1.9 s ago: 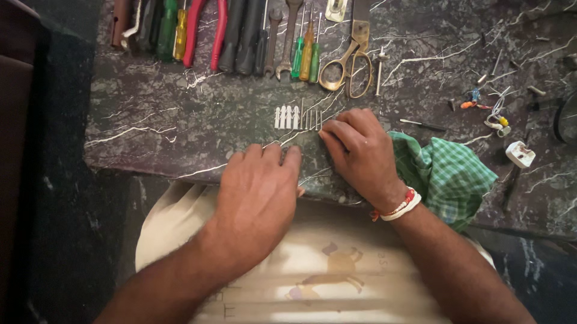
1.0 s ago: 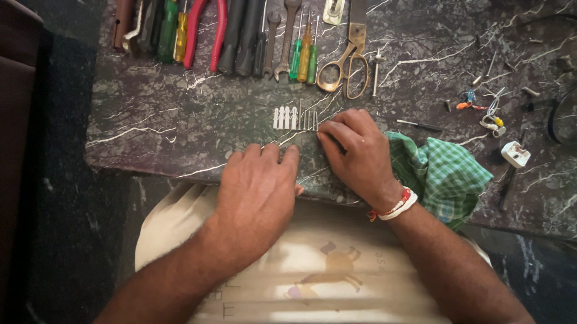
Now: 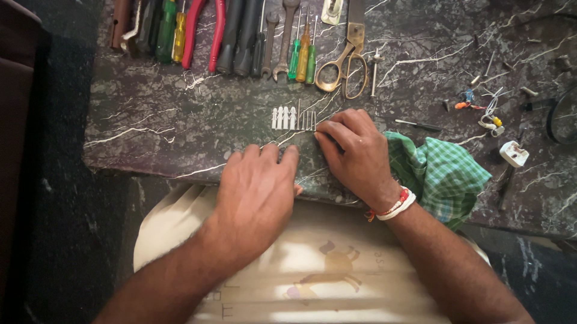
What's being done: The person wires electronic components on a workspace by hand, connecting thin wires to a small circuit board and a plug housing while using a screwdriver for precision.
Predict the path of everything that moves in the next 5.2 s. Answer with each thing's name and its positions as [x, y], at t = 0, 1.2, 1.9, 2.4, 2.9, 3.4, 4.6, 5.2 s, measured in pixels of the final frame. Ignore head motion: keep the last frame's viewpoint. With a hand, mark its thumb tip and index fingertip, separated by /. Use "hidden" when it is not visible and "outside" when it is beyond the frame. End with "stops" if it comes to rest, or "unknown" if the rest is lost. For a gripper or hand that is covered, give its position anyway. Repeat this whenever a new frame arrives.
green checked cloth: [438, 176] [438, 176] [438, 176] [438, 176] [438, 176] [438, 176] [501, 159] [467, 180]
left hand: [298, 190]/[289, 158] [296, 189]/[287, 154] [296, 189]/[288, 154] [295, 190]/[288, 153] [295, 190]/[289, 150] [295, 190]/[289, 153] [325, 191]/[325, 172] [326, 192]/[325, 176]
right hand: [318, 136]/[320, 129] [313, 136]/[317, 130] [314, 136]/[316, 129] [313, 135]/[317, 129] [313, 135]/[317, 129] [314, 136]/[318, 129] [411, 133]/[413, 120] [443, 160]/[437, 141]

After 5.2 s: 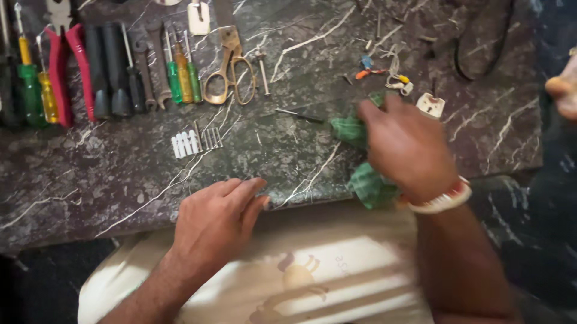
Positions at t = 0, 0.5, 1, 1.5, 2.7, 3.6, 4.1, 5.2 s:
green checked cloth: [370, 153] [512, 124] [480, 133] stops
white plug housing: [430, 105] [430, 105] [436, 106] [286, 160] [257, 177] [258, 165] stops
small black screwdriver: [300, 115] [300, 115] [300, 115] [300, 115] [300, 115] [299, 147] [298, 146] [292, 157]
left hand: [266, 200]/[262, 184] [267, 200]/[260, 184] [267, 196]/[262, 181] [275, 203]/[262, 149] [271, 193]/[260, 148] [275, 185]/[259, 149] [276, 185]/[263, 146] [248, 157]/[268, 150]
right hand: [378, 130]/[367, 113] [556, 109]/[540, 98] [425, 125]/[428, 87] [301, 149]/[282, 143] [326, 94]/[322, 68] [299, 153]/[300, 141] [305, 139]/[307, 134] [279, 162]/[272, 152]

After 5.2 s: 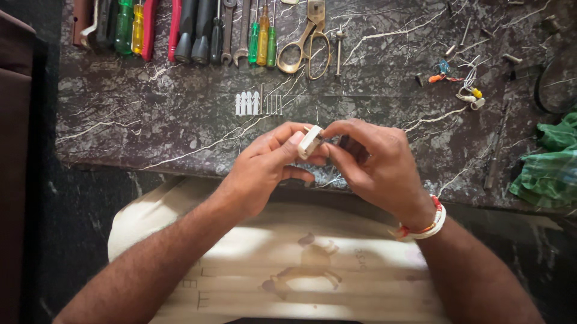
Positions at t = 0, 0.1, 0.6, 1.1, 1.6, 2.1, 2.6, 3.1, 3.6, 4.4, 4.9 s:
white plug housing: [310, 142] [314, 146] [319, 154] [321, 154] [325, 154] [335, 161] [313, 143] [317, 148] [307, 137] [314, 143] [247, 103]
small black screwdriver: [347, 144] [348, 146] [356, 155] [356, 154] [349, 169] [343, 183] [333, 163] [341, 148] [359, 141] hidden hidden
left hand: [300, 136]/[318, 136] [306, 140]/[323, 138] [304, 142]/[312, 145] [305, 142]/[313, 146] [314, 152]/[313, 143] [321, 171]/[343, 135] [322, 163]/[310, 125] [327, 174]/[308, 132] [319, 161]/[297, 125] [317, 167]/[315, 119] [254, 122]/[235, 84]
right hand: [330, 148]/[326, 136] [328, 147]/[327, 137] [329, 149]/[331, 141] [329, 148]/[328, 139] [331, 148]/[330, 143] [337, 147]/[329, 148] [341, 131]/[330, 134] [360, 117]/[351, 112] [340, 137]/[329, 127] [327, 140]/[320, 131] [327, 139]/[325, 121]

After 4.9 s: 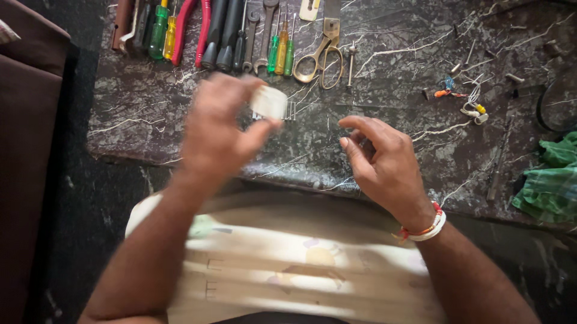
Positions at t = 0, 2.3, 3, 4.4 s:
twisted wires with blue and orange parts: [449, 90] [449, 90] [449, 90] [457, 76]
right hand: [343, 141]/[342, 123] [358, 140]/[349, 118] [348, 146]/[344, 128] [466, 94]/[468, 88]

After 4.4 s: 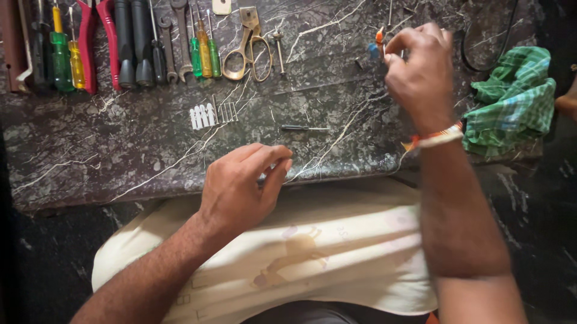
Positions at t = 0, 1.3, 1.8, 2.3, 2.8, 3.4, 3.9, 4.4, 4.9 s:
twisted wires with blue and orange parts: [378, 44] [285, 148] [284, 147] [281, 153] [275, 157] [269, 155] [271, 153] [272, 148] [301, 155]
white wires with yellow connector: hidden [288, 121] [333, 94] stops
left hand: [288, 163]/[288, 154] [276, 157]/[271, 142] [271, 151]/[272, 140] [271, 154]/[270, 139] [265, 145]/[266, 147] [261, 141]/[256, 140] [270, 158]/[260, 130] [273, 158]/[269, 129] [293, 172]/[298, 162]
right hand: [391, 59]/[392, 53] [314, 125]/[301, 121] [316, 131]/[307, 121] [293, 152]/[289, 145] [282, 161]/[278, 152] [275, 161]/[272, 152] [279, 153]/[277, 149] [282, 141]/[283, 143] [447, 55]/[437, 22]

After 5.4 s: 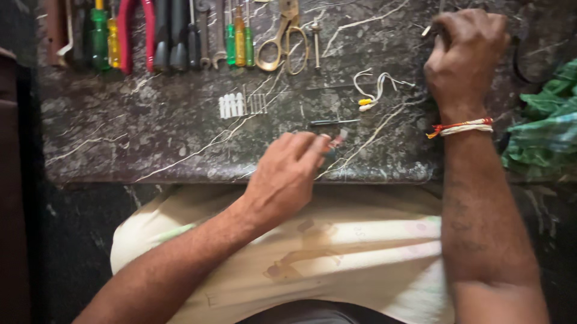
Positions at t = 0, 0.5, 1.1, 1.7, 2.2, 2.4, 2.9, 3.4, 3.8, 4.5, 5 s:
long thin screw: hidden hidden [308, 103] [291, 138] [276, 105] stops
left hand: [319, 163]/[324, 137] [314, 159]/[319, 136] [316, 157]/[312, 148] [288, 124]/[293, 129] [237, 106]/[228, 92] [237, 114]/[224, 97] [243, 122]/[226, 98] [258, 136]/[240, 110] [270, 160]/[257, 149] [271, 166]/[256, 150] [271, 165]/[254, 149]
right hand: [446, 43]/[434, 28] [434, 40]/[427, 33] [324, 113]/[328, 102] [296, 140]/[297, 135] [284, 122]/[287, 119] [283, 119]/[285, 117] stops

